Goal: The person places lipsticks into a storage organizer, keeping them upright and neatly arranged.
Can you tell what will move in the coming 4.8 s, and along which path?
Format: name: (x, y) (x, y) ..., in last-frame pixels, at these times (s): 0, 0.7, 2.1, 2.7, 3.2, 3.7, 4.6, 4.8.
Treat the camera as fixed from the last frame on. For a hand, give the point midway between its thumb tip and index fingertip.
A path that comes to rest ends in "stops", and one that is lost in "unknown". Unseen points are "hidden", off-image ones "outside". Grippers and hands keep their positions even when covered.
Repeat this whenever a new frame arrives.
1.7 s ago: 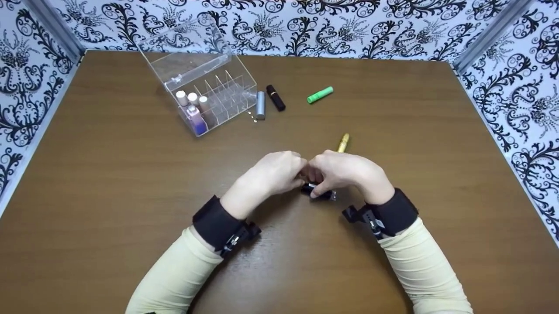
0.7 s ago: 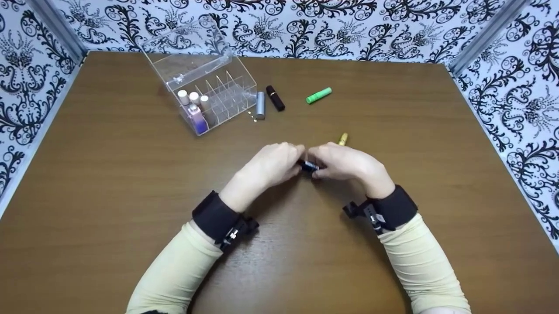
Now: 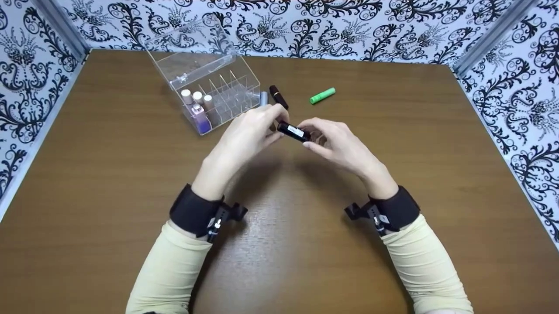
black lipstick with clear cap: (295, 132) (289, 110) (239, 80) (228, 76) (219, 77) (216, 82) (219, 101) (220, 104)
left hand: (287, 129) (290, 106) (233, 82) (228, 78) (220, 76) (217, 77) (217, 90) (217, 93)
right hand: (302, 139) (296, 122) (258, 78) (241, 75) (232, 85) (231, 95) (230, 108) (230, 110)

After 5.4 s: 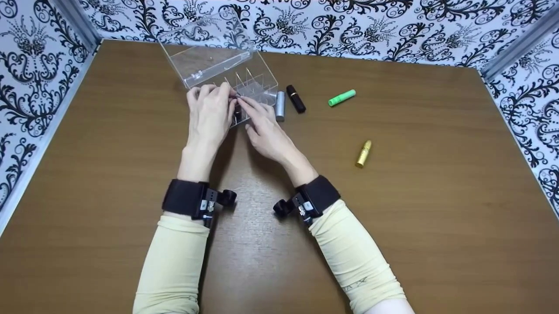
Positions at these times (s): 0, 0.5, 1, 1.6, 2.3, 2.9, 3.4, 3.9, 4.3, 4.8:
silver lipstick tube: (280, 106) (280, 106) (280, 106) (282, 102) (282, 104) (277, 113) (272, 104) (266, 96) (256, 89) (250, 89)
left hand: (235, 98) (236, 97) (269, 101) (285, 122) (283, 127) (280, 119) (267, 96) (265, 87) (257, 82) (246, 76)
right hand: (246, 114) (249, 110) (281, 96) (288, 101) (283, 108) (282, 111) (274, 107) (270, 100) (265, 95) (259, 98)

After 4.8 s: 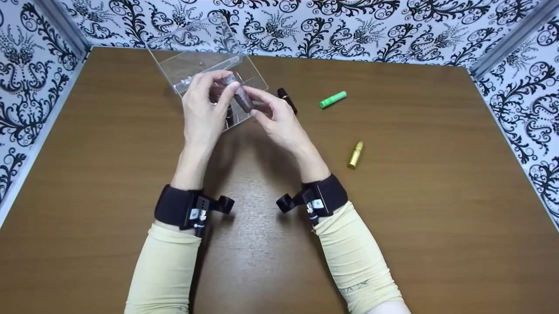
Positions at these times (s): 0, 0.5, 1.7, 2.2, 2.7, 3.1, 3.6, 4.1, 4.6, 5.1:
silver lipstick tube: (238, 93) (257, 87) (236, 88) (233, 93) (236, 97) (238, 98) (240, 100) stops
left hand: (235, 80) (242, 86) (236, 87) (233, 90) (233, 93) (235, 97) (236, 101) (237, 102) (238, 102) (250, 101)
right hand: (249, 102) (268, 85) (247, 98) (245, 106) (244, 110) (244, 113) (244, 115) (245, 116) (252, 110) (286, 116)

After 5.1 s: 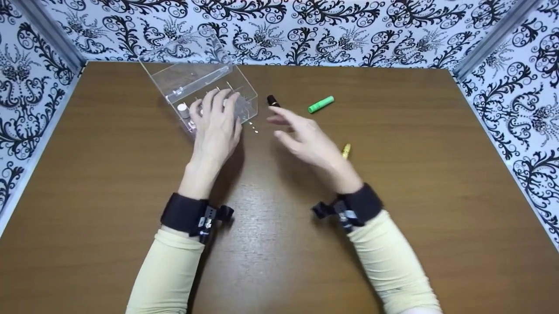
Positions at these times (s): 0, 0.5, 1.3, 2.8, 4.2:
gold bullet-shaped lipstick: (346, 153) (346, 153) (344, 158) (289, 95) (235, 90)
left hand: (239, 109) (293, 137) (339, 169) (288, 99) (236, 84)
right hand: (274, 122) (329, 135) (347, 156) (293, 96) (247, 99)

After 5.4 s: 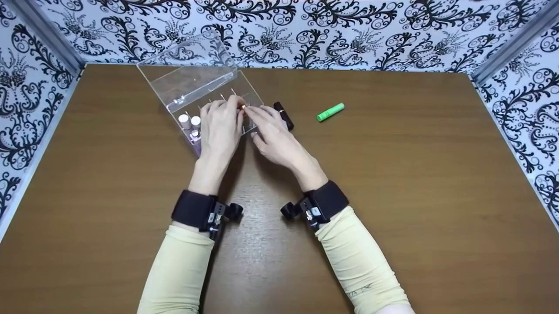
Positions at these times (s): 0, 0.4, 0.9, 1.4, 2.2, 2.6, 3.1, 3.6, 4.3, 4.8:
black lipstick with gold band: (284, 116) (284, 116) (284, 116) (284, 116) (281, 117) (280, 125) (281, 107) (262, 101) (216, 97) (211, 101)
left hand: (243, 108) (244, 110) (244, 110) (262, 108) (282, 135) (284, 134) (280, 118) (265, 95) (223, 93) (216, 98)
right hand: (251, 123) (251, 124) (252, 122) (283, 106) (285, 124) (287, 128) (286, 111) (268, 104) (233, 113) (228, 119)

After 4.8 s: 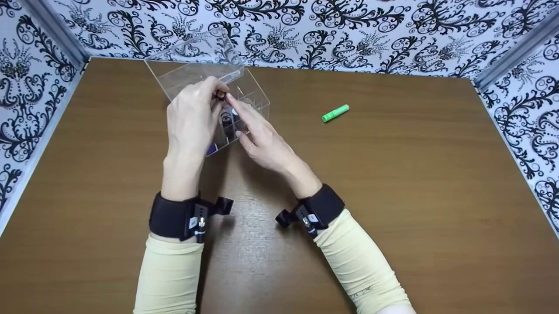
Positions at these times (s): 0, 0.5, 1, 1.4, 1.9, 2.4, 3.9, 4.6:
black lipstick with gold band: (220, 98) (219, 101) (216, 104) (218, 106) stops
left hand: (224, 95) (221, 99) (220, 101) (221, 105) (223, 108) (223, 110) (317, 130) (330, 131)
right hand: (235, 116) (232, 121) (229, 121) (230, 124) (231, 127) (231, 128) (341, 109) (339, 126)

